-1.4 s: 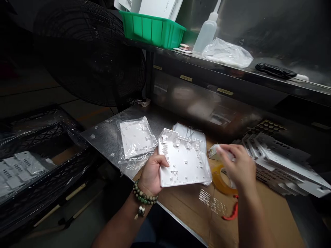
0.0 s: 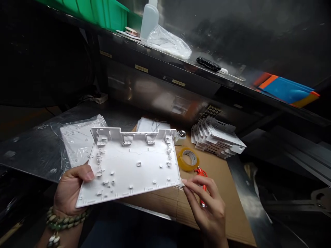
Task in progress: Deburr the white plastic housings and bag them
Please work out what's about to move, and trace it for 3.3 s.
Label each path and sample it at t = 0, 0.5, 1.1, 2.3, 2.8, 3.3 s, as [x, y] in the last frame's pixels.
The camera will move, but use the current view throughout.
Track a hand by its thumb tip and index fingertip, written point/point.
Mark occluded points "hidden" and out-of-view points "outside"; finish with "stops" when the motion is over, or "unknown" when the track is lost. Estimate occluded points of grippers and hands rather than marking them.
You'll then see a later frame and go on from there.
white plastic housing: [133, 165] [136, 190] [147, 196] [160, 188] [160, 186] [165, 183]
small white deburring pad: [184, 183] [208, 170] [205, 168] [199, 149] hidden hidden
left hand: [93, 175]/[103, 142] [87, 201]/[102, 157] [103, 205]/[123, 156] [130, 192]/[135, 152] [120, 161]/[152, 162] [124, 154]/[149, 159]
right hand: [189, 191]/[182, 184] [206, 174]/[208, 166] [205, 171]/[205, 165] [199, 149]/[203, 145] unknown

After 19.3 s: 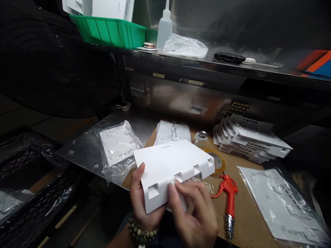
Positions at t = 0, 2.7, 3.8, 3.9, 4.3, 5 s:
white plastic housing: [173, 169] [165, 174] [187, 175] [190, 176] [196, 183] [193, 165]
small white deburring pad: [173, 185] [226, 202] [259, 204] [259, 202] [241, 199] [250, 182]
left hand: [143, 165]/[151, 157] [108, 175]/[141, 183] [164, 179]/[171, 174] [166, 179]/[174, 175] [175, 192]/[185, 188] [169, 172]/[173, 162]
right hand: [175, 189]/[176, 188] [231, 196]/[224, 189] [247, 192]/[246, 192] [248, 192]/[244, 194] [248, 180]/[230, 177] [238, 176]/[237, 172]

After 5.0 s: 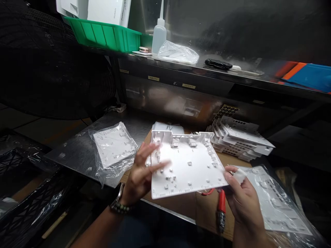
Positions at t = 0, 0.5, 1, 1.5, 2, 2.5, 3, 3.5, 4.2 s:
white plastic housing: [186, 164] [177, 162] [173, 164] [173, 164] [160, 163] [158, 165] [155, 173] [160, 188] [175, 184]
small white deburring pad: [237, 177] [231, 176] [157, 191] [166, 194] [212, 187] [214, 185] [230, 181] [218, 164] [187, 165]
left hand: [163, 171]/[167, 160] [164, 157]/[166, 148] [166, 158]/[162, 142] [161, 157]/[158, 142] [138, 160]/[143, 150] [136, 163]/[139, 152] [133, 168]/[135, 153] [138, 181]/[133, 158] [174, 182]/[166, 155]
right hand: [226, 172]/[226, 169] [217, 171]/[221, 166] [164, 196]/[158, 190] [174, 195]/[169, 192] [217, 191]/[216, 185] [217, 191]/[215, 186] [229, 183]/[229, 175] [219, 168]/[219, 162] [192, 170]/[191, 162]

